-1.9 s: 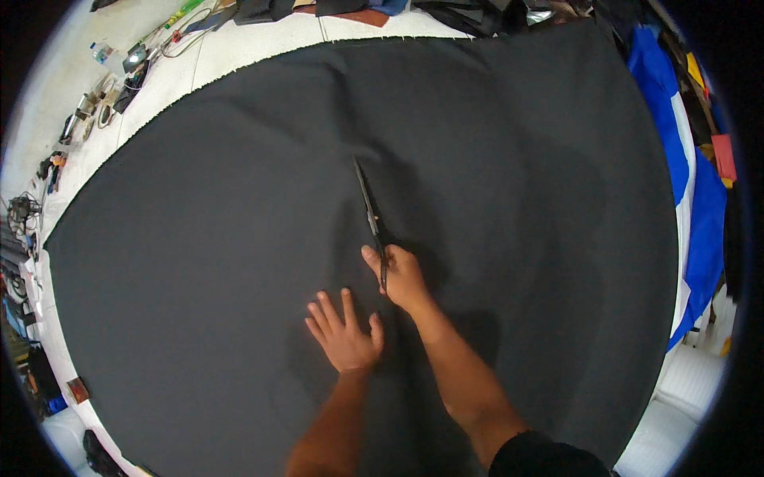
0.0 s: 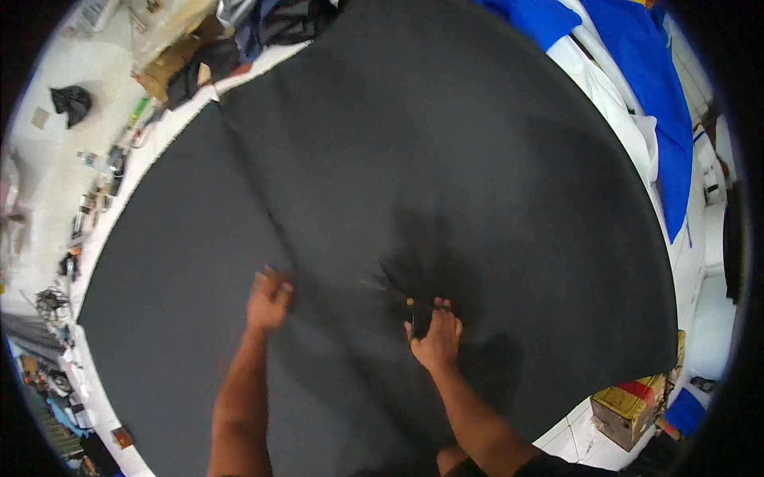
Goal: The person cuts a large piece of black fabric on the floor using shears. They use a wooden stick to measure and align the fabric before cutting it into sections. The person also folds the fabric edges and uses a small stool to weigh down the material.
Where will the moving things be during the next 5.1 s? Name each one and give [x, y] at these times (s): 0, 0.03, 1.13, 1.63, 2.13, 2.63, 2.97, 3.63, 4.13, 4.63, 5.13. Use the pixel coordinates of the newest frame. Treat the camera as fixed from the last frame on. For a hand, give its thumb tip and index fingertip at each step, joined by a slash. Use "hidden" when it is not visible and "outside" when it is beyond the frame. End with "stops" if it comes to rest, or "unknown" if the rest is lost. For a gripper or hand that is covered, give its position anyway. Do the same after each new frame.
black shears: [409, 303] [414, 306] [558, 446] [541, 452] [541, 469] stops
long black fabric from the roll: [477, 215] [477, 215] [477, 215] [477, 215] [477, 215] [525, 357] [474, 323] [554, 287] hidden [463, 23] outside
left hand: [288, 293]/[280, 278] [299, 317]/[293, 303] outside outside outside outside outside outside unknown
right hand: [409, 326]/[435, 305] [409, 325]/[436, 304] [542, 459]/[548, 451] [508, 457]/[512, 442] outside/[450, 473] [473, 472]/[475, 455] [490, 428]/[499, 421] [649, 419]/[630, 409] unknown

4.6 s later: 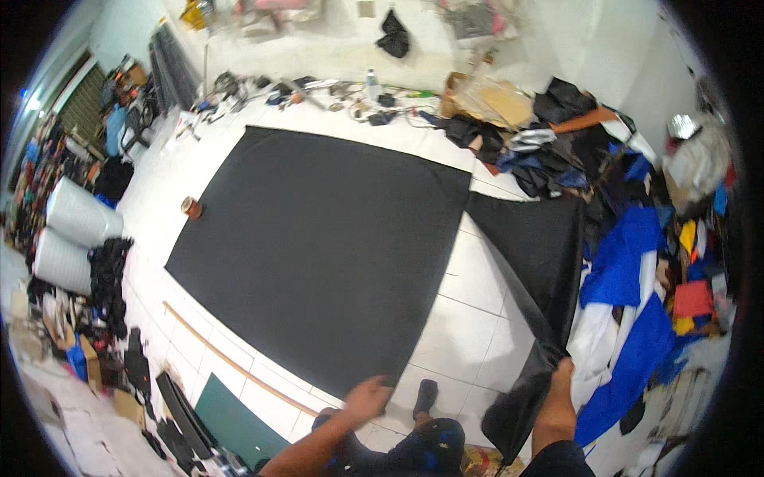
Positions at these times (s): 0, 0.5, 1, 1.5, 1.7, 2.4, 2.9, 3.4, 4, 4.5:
long black fabric from the roll: [543, 274] [534, 268] [478, 269] [337, 179] [266, 185] [256, 204] [228, 182] [192, 181] [229, 248] [255, 243]
left hand: [390, 400]/[386, 387] [224, 396]/[225, 395] [147, 271]/[149, 270] [130, 281]/[132, 286] [119, 246]/[121, 250] [144, 154]/[146, 156] [173, 128]/[173, 130] [135, 131]/[135, 151] [196, 146]/[202, 150] [228, 145]/[234, 141]
right hand: [570, 353]/[563, 353] [565, 378]/[559, 391] [299, 192]/[314, 213] [91, 93]/[102, 82] [116, 114]/[120, 113] [168, 172]/[172, 183] [150, 137]/[153, 147] [117, 138]/[116, 143] [154, 247]/[155, 250] [169, 260]/[169, 262]

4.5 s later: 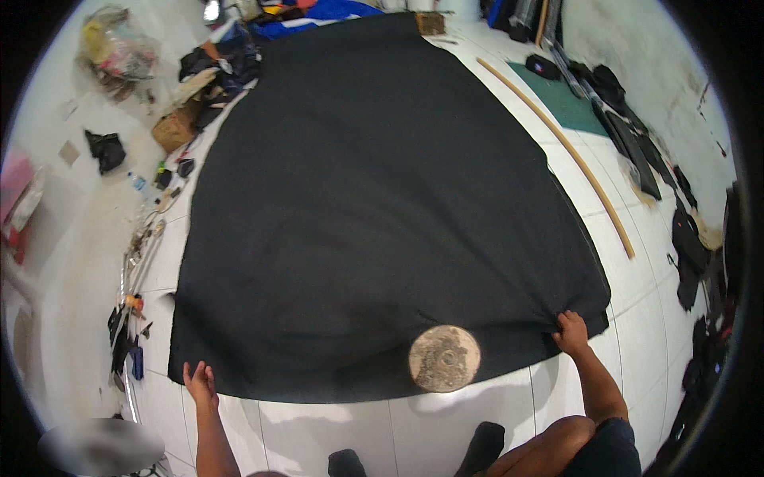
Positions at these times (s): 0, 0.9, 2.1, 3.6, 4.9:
long black fabric from the roll: [376, 203] [296, 206] [369, 207] [435, 213] [386, 246]
rusty red tin can weight: [444, 358] [444, 358] [432, 372] [434, 443] [434, 443]
left hand: [197, 365]/[188, 359] [205, 369]/[195, 377] [272, 363]/[283, 371] [258, 380]/[256, 376] [276, 403]/[267, 395]
right hand: [554, 335]/[559, 322] [558, 313]/[557, 297] [434, 388]/[445, 374] [588, 310]/[593, 315] [482, 372]/[484, 351]

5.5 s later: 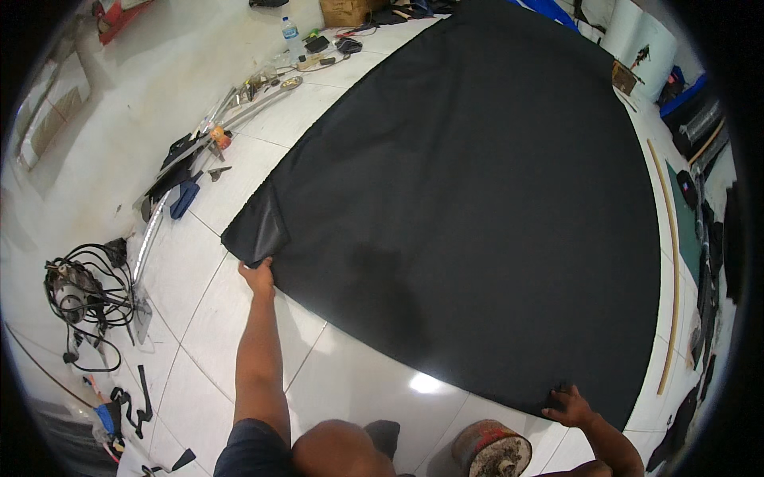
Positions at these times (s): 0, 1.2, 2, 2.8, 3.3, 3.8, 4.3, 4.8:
long black fabric from the roll: [483, 203] [475, 212] [536, 127] stops
rusty red tin can weight: [492, 453] [492, 453] [491, 455] [552, 375] [565, 369] stops
left hand: [268, 257]/[245, 258] [278, 235]/[260, 217] [385, 358]/[394, 317] [378, 373]/[386, 325] outside unknown
right hand: [545, 416]/[557, 394] [541, 422]/[553, 394] [490, 476]/[494, 462] [544, 389]/[551, 373] unknown

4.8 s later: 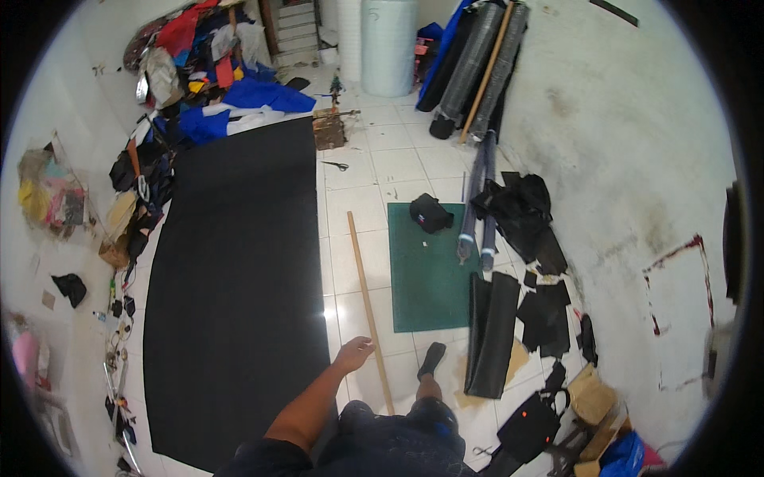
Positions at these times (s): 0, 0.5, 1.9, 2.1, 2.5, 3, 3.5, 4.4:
long wooden stick: [369, 310] [369, 310] [369, 310] [369, 310] [369, 310] [372, 304] [309, 282] [216, 275]
left hand: [372, 349]/[365, 344] [344, 342]/[339, 348] [324, 194]/[322, 203] [311, 222]/[305, 234] [309, 221]/[301, 234] [343, 267]/[354, 271] [304, 241]/[311, 248] [282, 254]/[282, 266]
right hand: [473, 449]/[472, 454] [537, 231]/[542, 233] [319, 164]/[321, 165] [289, 192]/[282, 190] [287, 195]/[278, 193] [308, 203]/[301, 205] [312, 212]/[301, 218] [237, 234]/[230, 236]

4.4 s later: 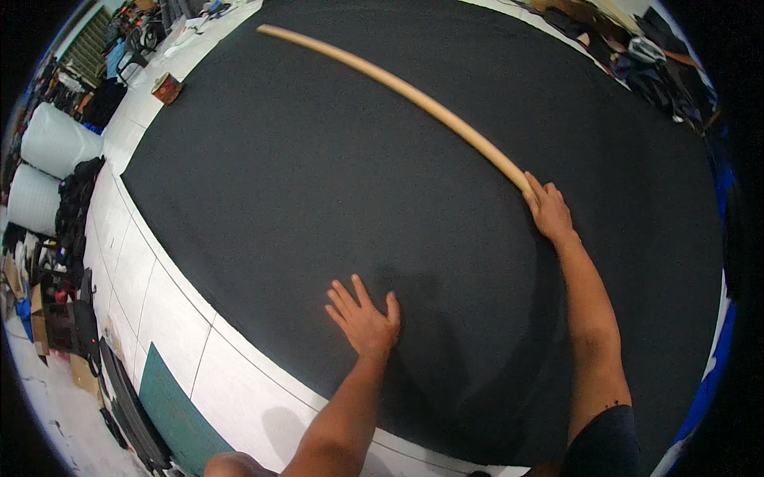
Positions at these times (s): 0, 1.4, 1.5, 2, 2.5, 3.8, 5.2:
long wooden stick: [412, 93] [310, 141] [282, 174] [292, 217] [506, 108] [640, 302] [602, 338]
left hand: [388, 295]/[351, 277] [400, 306]/[363, 290] [397, 299]/[361, 282] [390, 297]/[354, 278] [386, 293]/[349, 275] [413, 413]/[402, 384] [424, 442]/[437, 423]
right hand: [528, 196]/[528, 173] [463, 259]/[458, 231] [430, 283]/[423, 253] [406, 280]/[400, 254] [564, 228]/[568, 206] [574, 408]/[590, 395] [527, 470]/[544, 457]

